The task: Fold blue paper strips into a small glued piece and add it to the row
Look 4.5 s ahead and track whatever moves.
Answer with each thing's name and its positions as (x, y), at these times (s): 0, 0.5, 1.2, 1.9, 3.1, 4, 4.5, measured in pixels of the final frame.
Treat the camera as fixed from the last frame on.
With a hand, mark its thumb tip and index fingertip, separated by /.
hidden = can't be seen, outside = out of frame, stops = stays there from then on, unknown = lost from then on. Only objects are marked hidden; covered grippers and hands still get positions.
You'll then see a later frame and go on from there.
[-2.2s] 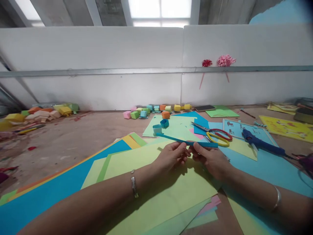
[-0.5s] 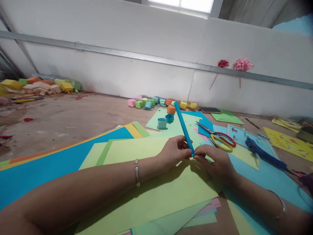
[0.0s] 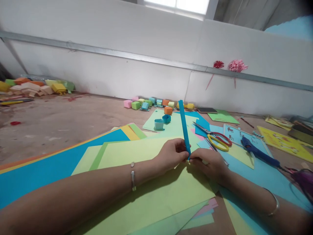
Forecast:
blue paper strip: (185, 130) (184, 128) (184, 130) (182, 136) (185, 141) stops
silver-gray pen: (217, 152) (217, 152) (211, 147) (204, 142) (201, 148) (202, 150) (209, 151)
left hand: (189, 155)/(190, 150) (187, 149)/(187, 147) (185, 150)/(188, 148) (180, 149)/(184, 137) (192, 151)/(189, 144) (190, 152)/(189, 148) (185, 149)/(188, 147)
right hand: (191, 156)/(190, 161) (218, 131)/(214, 134) (215, 149)/(219, 154) (206, 143)/(201, 143) (200, 147)/(200, 150) (199, 148)/(199, 152) (226, 131)/(221, 135)

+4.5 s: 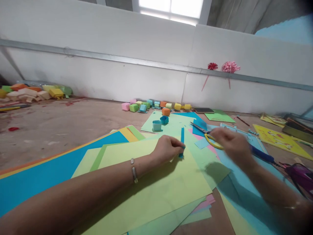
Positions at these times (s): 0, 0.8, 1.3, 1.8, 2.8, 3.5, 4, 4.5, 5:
blue paper strip: (182, 142) (187, 140) (187, 131) (185, 131) (182, 131) (182, 131) (183, 131) (190, 132) (193, 135)
silver-gray pen: (207, 150) (219, 151) stops
left hand: (183, 149)/(185, 146) (191, 150)/(189, 144) (189, 148)/(182, 131) (190, 151)/(188, 149) (191, 148)/(187, 150) (190, 149)/(187, 151) (190, 150)/(188, 150) (192, 155)/(188, 146) (191, 151)/(185, 145)
right hand: (220, 130)/(215, 133) (190, 151)/(198, 158) (189, 150)/(188, 152) (190, 152)/(188, 155) (190, 151)/(188, 152) (188, 153)/(188, 155) (187, 153)/(192, 154) (189, 154)/(191, 146) (190, 150)/(197, 153)

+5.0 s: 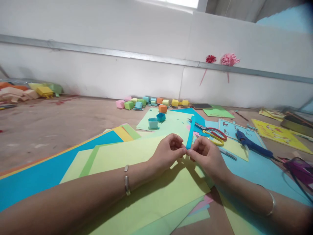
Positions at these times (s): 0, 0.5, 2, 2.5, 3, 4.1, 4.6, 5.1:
blue paper strip: (191, 133) (190, 130) (187, 141) (184, 128) (188, 132) (194, 183) (183, 188) (181, 181)
left hand: (189, 150)/(182, 144) (187, 151)/(182, 148) (191, 152)/(186, 155) (190, 147)/(183, 151) (189, 153)/(186, 154) (188, 157)/(188, 156) (195, 160)/(184, 151) (192, 148)/(181, 146)
right hand: (187, 149)/(195, 151) (189, 150)/(187, 150) (193, 148)/(188, 149) (193, 150)/(186, 152) (188, 150)/(192, 150) (189, 158)/(189, 155) (188, 155)/(187, 155) (187, 155)/(185, 157)

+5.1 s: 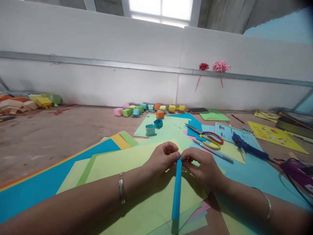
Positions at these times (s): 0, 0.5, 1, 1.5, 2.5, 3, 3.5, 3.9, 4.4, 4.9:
blue paper strip: (178, 188) (184, 143) (184, 144) (177, 170) (186, 182) (181, 186) (183, 183) (183, 152) (182, 147) (184, 151)
left hand: (187, 153)/(177, 152) (186, 155)/(180, 154) (186, 163)/(181, 158) (185, 163)/(180, 160) (187, 164)/(182, 157) (190, 163)/(183, 158) (186, 159)/(181, 156) (184, 157)/(180, 154) (184, 160)/(182, 157) (182, 160)/(182, 157)
right hand: (183, 160)/(181, 163) (184, 158)/(186, 161) (183, 162)/(185, 160) (185, 162)/(183, 165) (184, 159)/(184, 161) (182, 161)/(185, 162) (186, 159)/(182, 161) (185, 158)/(184, 160) (184, 158)/(183, 156) (185, 158)/(182, 156)

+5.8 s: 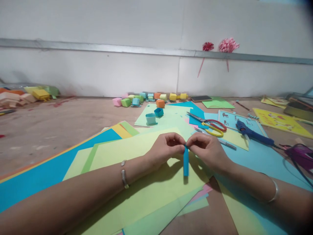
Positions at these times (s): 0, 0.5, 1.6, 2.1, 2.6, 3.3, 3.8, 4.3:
blue paper strip: (186, 161) (184, 164) (186, 136) (183, 142) (189, 156) (183, 156) (186, 163) (184, 145)
left hand: (189, 148)/(184, 143) (189, 150)/(183, 145) (189, 151)/(184, 144) (187, 150)/(182, 144) (186, 147)/(184, 143) (189, 149)/(184, 142) (191, 155)/(187, 148) (187, 145)/(184, 142)

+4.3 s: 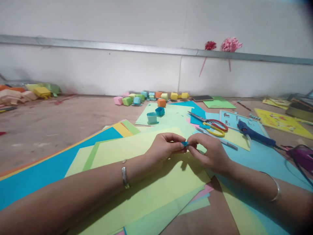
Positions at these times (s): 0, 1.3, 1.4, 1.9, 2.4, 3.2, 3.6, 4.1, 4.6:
blue paper strip: (185, 144) (187, 151) (188, 152) (187, 155) (187, 144) (187, 148) (186, 149) (187, 146) (190, 151)
left hand: (189, 144)/(185, 141) (187, 148)/(185, 144) (190, 148)/(185, 145) (189, 151)/(181, 145) (189, 145)/(181, 142) (187, 152)/(183, 145) (186, 151)/(184, 145) (190, 148)/(186, 145) (195, 153)/(183, 142)
right hand: (190, 145)/(188, 148) (192, 145)/(186, 148) (192, 145)/(187, 148) (191, 147)/(189, 153) (189, 146)/(190, 148) (189, 147)/(187, 149) (191, 146)/(185, 150) (191, 145)/(186, 147) (190, 152)/(193, 157)

